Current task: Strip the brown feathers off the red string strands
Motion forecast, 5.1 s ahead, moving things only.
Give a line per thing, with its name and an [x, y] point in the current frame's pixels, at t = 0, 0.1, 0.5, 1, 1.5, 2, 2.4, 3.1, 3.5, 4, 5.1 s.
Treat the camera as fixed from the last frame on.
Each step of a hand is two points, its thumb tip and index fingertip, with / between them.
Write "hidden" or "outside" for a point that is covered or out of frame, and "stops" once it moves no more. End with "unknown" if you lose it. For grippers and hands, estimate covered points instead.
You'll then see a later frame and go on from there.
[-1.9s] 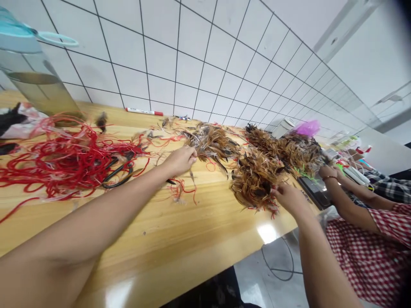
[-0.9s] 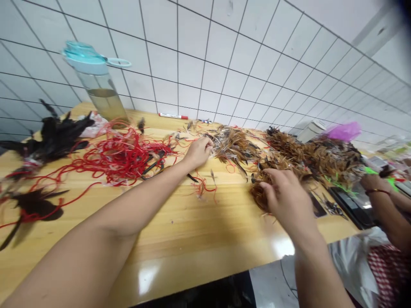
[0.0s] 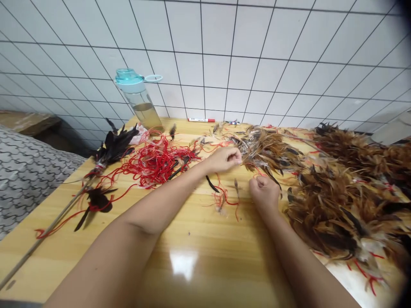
brown feather bunch: hidden hidden hidden hidden hidden hidden hidden [262, 160] [260, 161] [262, 161] [274, 160]
bare red string strand: [221, 196] [221, 196] [228, 200] [220, 172] [192, 174] hidden hidden hidden hidden hidden hidden
red string strand with feathers: hidden hidden hidden hidden hidden [241, 160] [242, 157] [242, 155] [238, 152] [246, 156] [251, 170]
left hand: [239, 163]/[238, 163] [238, 173]/[238, 173] [232, 203]/[237, 205] [223, 164]/[219, 165] [205, 166]/[204, 164] [237, 165]/[235, 165] [241, 158]/[240, 159] [239, 157]/[243, 156] [235, 157]/[237, 160] [247, 157]/[243, 155] [248, 172]/[251, 170]
right hand: [255, 180]/[259, 191] [255, 180]/[258, 190] [253, 183]/[250, 187] [251, 183]/[247, 187] [245, 184]/[243, 189] [248, 180]/[249, 185] [249, 174]/[247, 171] [256, 171]/[251, 175] [255, 171]/[251, 174] [255, 171]/[251, 174] [268, 168]/[262, 171]

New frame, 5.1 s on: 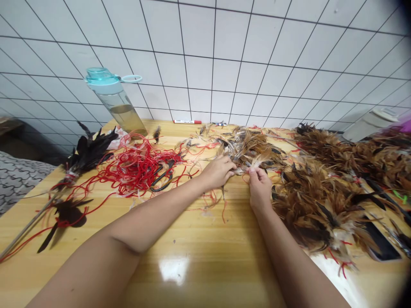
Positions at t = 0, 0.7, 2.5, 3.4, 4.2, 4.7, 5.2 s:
brown feather bunch: [257, 160] [249, 162] [253, 159] [246, 163] [241, 162] [241, 161] [246, 159]
red string strand with feathers: [236, 170] [235, 171] [232, 168] [235, 169] [230, 170] [230, 168] [216, 151]
left hand: [234, 172]/[236, 170] [232, 170]/[233, 172] [227, 169]/[230, 167] [236, 172]/[234, 172] [240, 174]/[236, 172] [239, 169]/[236, 169] [215, 154]/[214, 156]
right hand: [252, 168]/[247, 171] [246, 171]/[243, 174] [249, 168]/[245, 172] [236, 174]/[235, 177] [234, 175]/[230, 176] [233, 174]/[231, 176] [239, 170]/[235, 174]

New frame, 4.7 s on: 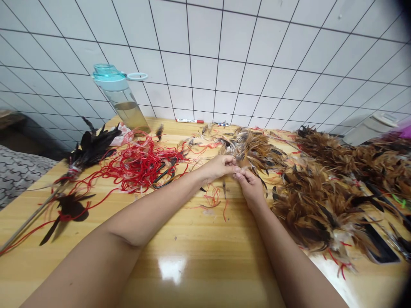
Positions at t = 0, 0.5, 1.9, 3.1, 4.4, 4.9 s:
brown feather bunch: [243, 161] [248, 159] [244, 159] [247, 157] [249, 160] [252, 158]
red string strand with feathers: [232, 168] [219, 151] [233, 169] [217, 148] [237, 169] [238, 172]
left hand: [241, 169]/[239, 169] [217, 153]/[217, 155] [242, 172]/[236, 169] [214, 154]/[215, 156] [244, 170]/[237, 168] [242, 176]/[238, 175]
right hand: [236, 173]/[233, 176] [241, 170]/[238, 174] [236, 173]/[236, 178] [242, 170]/[238, 175] [238, 172]/[238, 177] [244, 170]/[242, 174]

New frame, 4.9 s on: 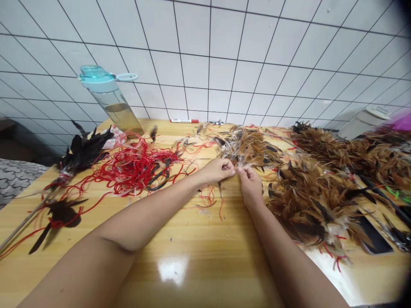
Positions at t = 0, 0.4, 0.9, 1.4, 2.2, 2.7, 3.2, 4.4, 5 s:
brown feather bunch: [246, 156] [243, 157] [237, 158] [236, 158] [256, 153] [264, 154] [246, 154] [249, 152] [245, 153]
red string strand with feathers: [232, 170] [231, 167] [226, 169] [226, 169] [240, 161] [242, 163] [229, 168] [221, 153] [216, 161]
left hand: [237, 174]/[232, 174] [236, 167]/[231, 166] [237, 172]/[230, 170] [235, 171]/[231, 171] [239, 160]/[242, 163] [241, 161]/[242, 163] [229, 167]/[231, 169] [218, 154]/[220, 155] [216, 160]/[214, 162]
right hand: [238, 168]/[236, 172] [233, 170]/[233, 174] [229, 175]/[228, 179] [230, 174]/[227, 176] [250, 164]/[245, 169] [257, 164]/[252, 167] [242, 168]/[244, 176] [244, 166]/[242, 167] [241, 167]/[239, 172]

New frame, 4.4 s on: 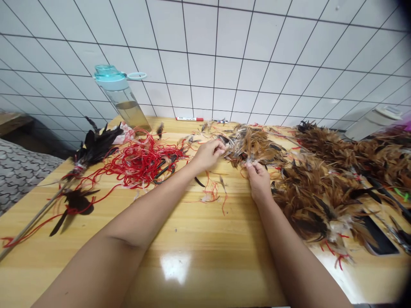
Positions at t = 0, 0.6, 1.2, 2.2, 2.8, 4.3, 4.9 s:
brown feather bunch: [253, 150] [249, 151] [248, 151] [246, 154] [248, 152] [244, 155] [241, 156]
red string strand with feathers: [225, 151] [220, 158] [228, 160] [234, 163] [218, 147] [232, 168] hidden
left hand: [223, 151]/[224, 152] [220, 157]/[218, 159] [228, 160]/[229, 162] [237, 165]/[236, 161] [218, 150]/[217, 147] [239, 167]/[235, 166] [242, 169]/[235, 166]
right hand: [247, 163]/[245, 165] [244, 164]/[243, 169] [243, 165]/[242, 169] [237, 168]/[239, 173] [241, 165]/[243, 171] [237, 168]/[240, 174] [236, 169]/[237, 174]

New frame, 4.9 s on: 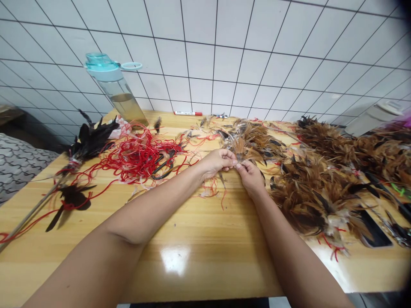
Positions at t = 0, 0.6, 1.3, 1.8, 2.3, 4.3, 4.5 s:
small brown feather: [222, 177] [222, 177] [222, 177] [223, 180] [232, 169] [230, 152] hidden
left hand: [241, 164]/[235, 161] [238, 166]/[236, 165] [238, 166]/[238, 162] [221, 182]/[225, 178] [224, 169]/[225, 172] [227, 150]/[228, 150] [237, 162]/[234, 164]

